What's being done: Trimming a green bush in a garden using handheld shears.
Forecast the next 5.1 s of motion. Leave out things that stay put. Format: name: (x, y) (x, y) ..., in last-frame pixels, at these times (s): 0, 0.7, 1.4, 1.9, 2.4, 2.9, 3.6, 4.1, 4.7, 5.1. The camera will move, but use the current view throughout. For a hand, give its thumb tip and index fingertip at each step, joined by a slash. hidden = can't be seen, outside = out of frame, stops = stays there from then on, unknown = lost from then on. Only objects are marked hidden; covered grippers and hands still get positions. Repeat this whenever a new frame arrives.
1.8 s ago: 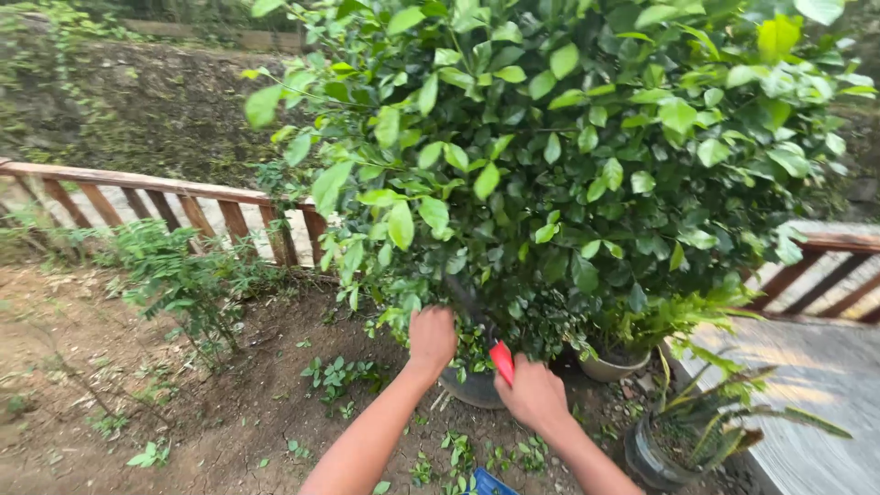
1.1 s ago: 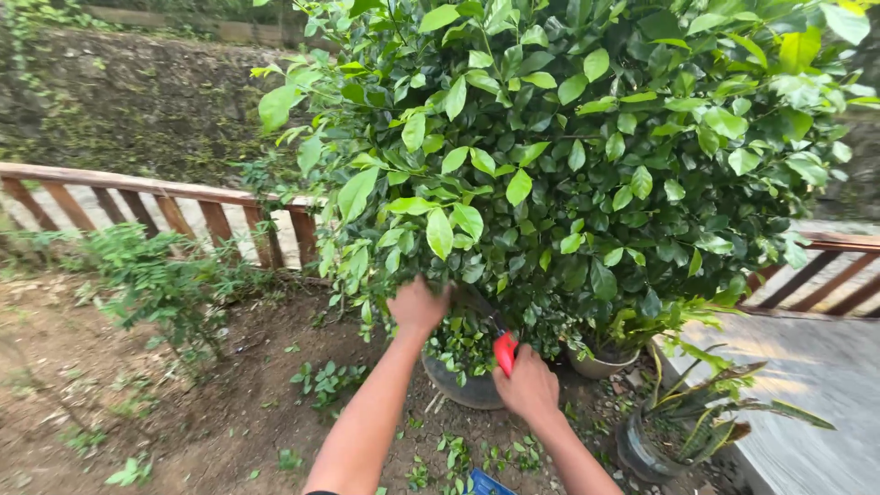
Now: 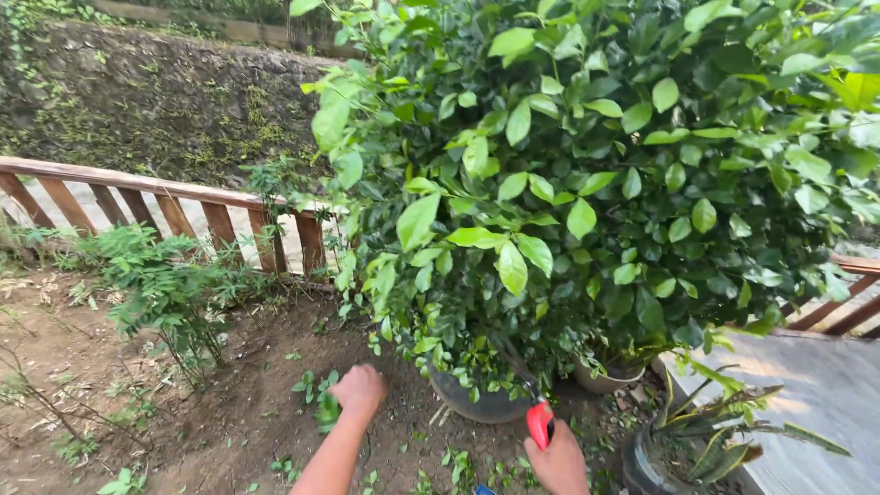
red-handled garden shears: (533, 393) (483, 347) (467, 342) (512, 367) (507, 352) (497, 337) (503, 332) (498, 316) (527, 360) (516, 317)
left hand: (376, 374)/(367, 386) (418, 314)/(416, 316) (395, 336)/(392, 341) (426, 328)/(407, 340) (457, 313)/(457, 320) (452, 317)/(452, 316) (458, 278)/(446, 289) (448, 279)/(455, 272) (459, 300)/(446, 298) (472, 254)/(475, 252)
right hand: (532, 442)/(547, 437) (478, 374)/(498, 368) (460, 374)/(478, 380) (501, 398)/(520, 407) (498, 374)/(512, 368) (493, 358)/(502, 372) (495, 360)/(504, 378) (492, 337)/(500, 351) (519, 398)/(534, 408) (506, 347)/(522, 361)

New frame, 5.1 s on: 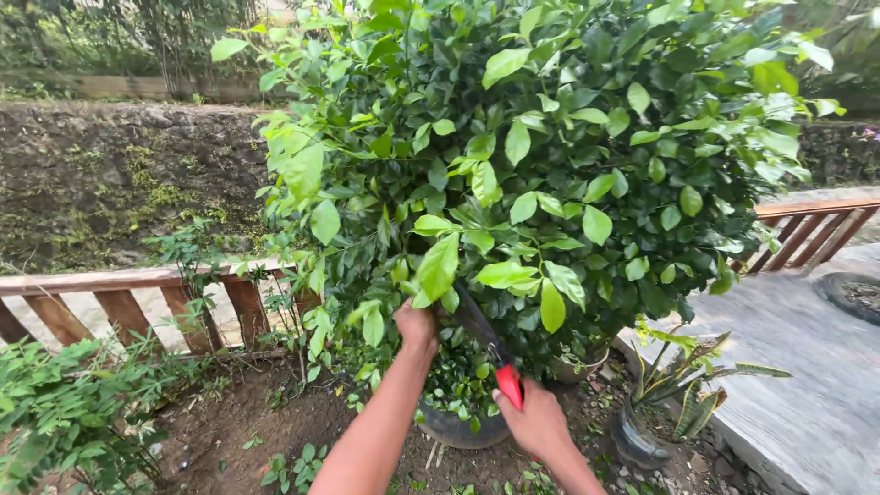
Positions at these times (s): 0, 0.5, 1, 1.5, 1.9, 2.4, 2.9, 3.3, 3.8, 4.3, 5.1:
red-handled garden shears: (499, 357) (479, 338) (525, 380) (519, 330) (494, 323) (556, 374) (609, 318) (568, 278) (544, 278) (575, 332) (511, 274)
sprig with large light green leaves: (539, 282) (539, 282) (539, 282) (539, 282) (539, 282) (539, 282) (539, 282) (432, 284) (390, 278) (311, 413) hidden
left hand: (434, 301)/(437, 298) (426, 312)/(428, 310) (408, 339)/(387, 352) (452, 286)/(453, 291) (438, 299)/(444, 304) (402, 360)/(377, 387) (534, 295)/(531, 288) (436, 249)/(434, 251) (428, 265)/(428, 267) (346, 355)/(339, 360) (426, 261)/(425, 267)
right hand: (500, 394)/(517, 402) (483, 374)/(499, 394) (534, 427)/(552, 433) (525, 377)/(542, 376) (502, 363)/(519, 373) (584, 417)/(599, 424) (656, 354)/(667, 371) (600, 309)/(613, 318) (572, 302)/(581, 308) (616, 357)/(624, 368) (535, 301)/(541, 310)

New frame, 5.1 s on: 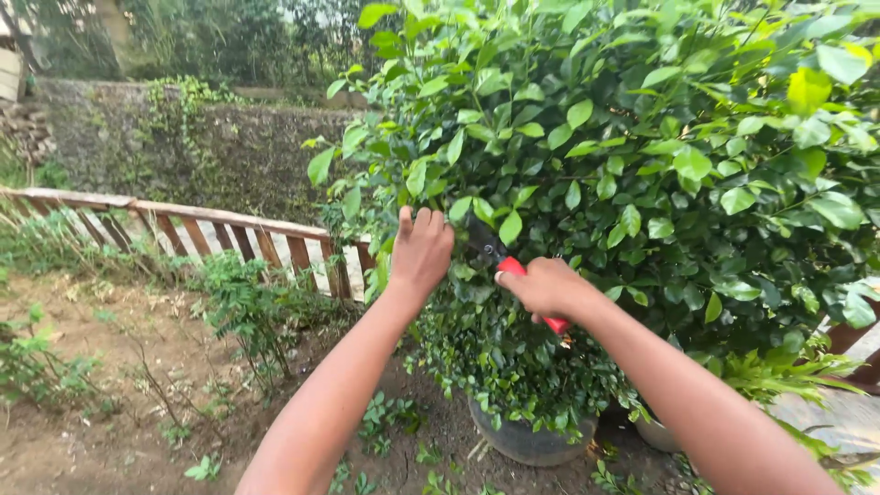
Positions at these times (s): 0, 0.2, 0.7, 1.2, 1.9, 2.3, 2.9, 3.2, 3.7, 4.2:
red-handled garden shears: (498, 257) (492, 272) (534, 350) (581, 278) (511, 231) (535, 294) (535, 251) (519, 231) (499, 248) (588, 264)
left hand: (439, 232)/(439, 237) (425, 234)/(426, 236) (372, 298)/(351, 279) (500, 229)/(489, 189) (450, 208)/(458, 205) (395, 246)/(388, 246) (446, 207)/(437, 166) (441, 187)/(439, 187) (438, 189)/(436, 196) (406, 208)/(402, 218)
right hand: (507, 285)/(527, 302) (500, 309)/(524, 327) (562, 383)/(568, 408) (605, 308)/(611, 332) (526, 260)/(542, 281) (557, 323)/(581, 347) (552, 280)/(568, 301) (529, 257)/(547, 278) (516, 276)/(538, 302) (606, 294)/(626, 322)

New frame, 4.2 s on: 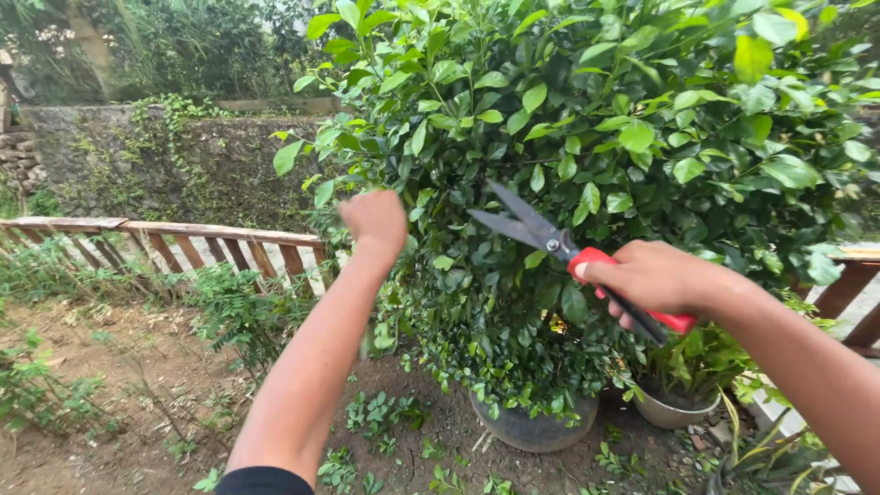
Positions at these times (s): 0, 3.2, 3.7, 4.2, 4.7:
red-handled garden shears: (562, 250) hidden (488, 374) (472, 315) (458, 293)

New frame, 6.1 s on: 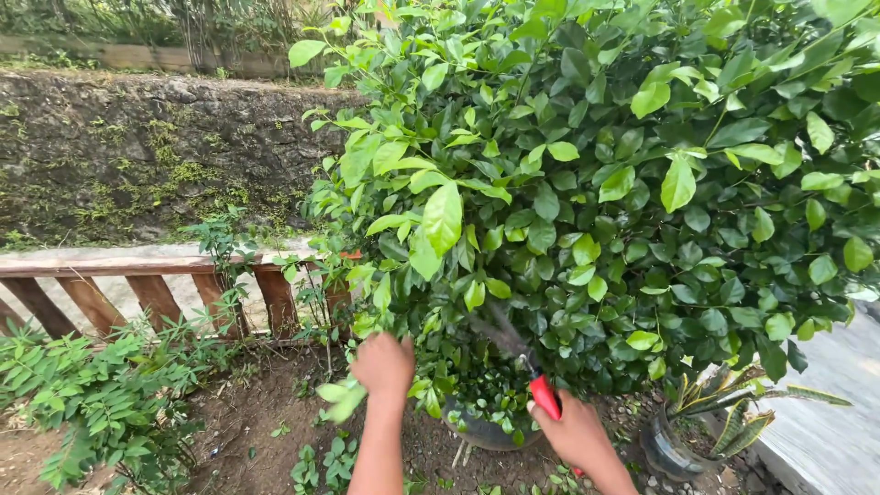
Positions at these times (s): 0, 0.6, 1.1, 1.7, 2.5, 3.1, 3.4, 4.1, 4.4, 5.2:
red-handled garden shears: (531, 368) (505, 315) (511, 334) (531, 341) (474, 290) (488, 364) (507, 399) (515, 393) (508, 376) (508, 427)
bright green leafy sprig: hidden hidden hidden hidden hidden (306, 371) (295, 408) hidden hidden hidden
left hand: (406, 338)/(389, 353) (473, 278)/(472, 281) (436, 290)/(436, 292) (444, 279)/(427, 263) (416, 281)/(417, 285) (364, 330)/(362, 338) (375, 351)/(336, 323) (459, 386)/(445, 388) (453, 391)/(451, 397) (384, 408)/(377, 411)
right hand: (536, 408)/(551, 420) (503, 350)/(515, 349) (507, 377)/(522, 373) (532, 389)/(563, 385) (477, 334)/(501, 324) (492, 408)/(509, 396) (510, 436)/(534, 427) (509, 409)/(526, 400) (502, 402)/(524, 386) (508, 463)/(526, 454)

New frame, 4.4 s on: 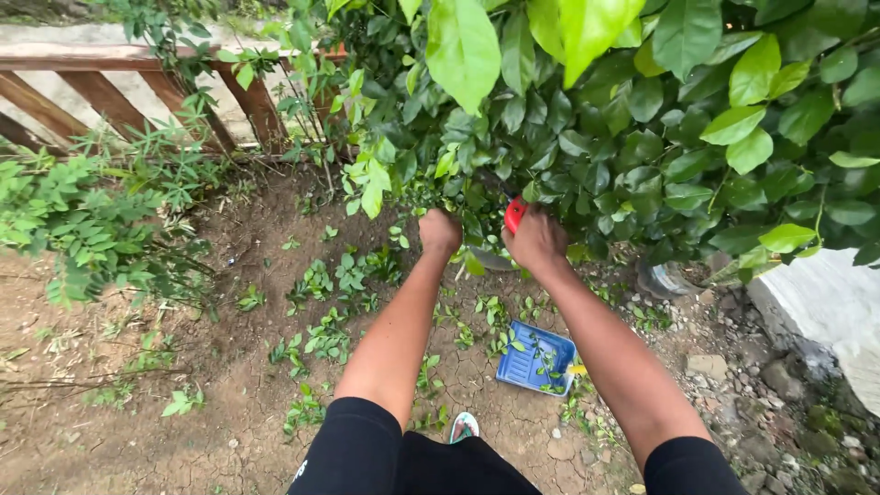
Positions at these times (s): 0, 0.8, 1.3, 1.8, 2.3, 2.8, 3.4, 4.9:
red-handled garden shears: (514, 206) (509, 258) (499, 212) (492, 214) (516, 263) (506, 215) (485, 202) (444, 169)
left hand: (452, 222)/(450, 228) (377, 238)/(371, 240) (437, 171)/(412, 152) (464, 132)/(429, 150) (483, 177)/(436, 145) (442, 179)/(440, 182) (424, 191)/(422, 190) (410, 173)/(413, 182)
right hand: (505, 233)/(531, 218) (505, 290)/(525, 282) (487, 239)/(513, 230) (477, 240)/(506, 227) (505, 287)/(542, 277) (490, 242)/(518, 239) (480, 235)/(498, 236) (435, 193)/(454, 199)

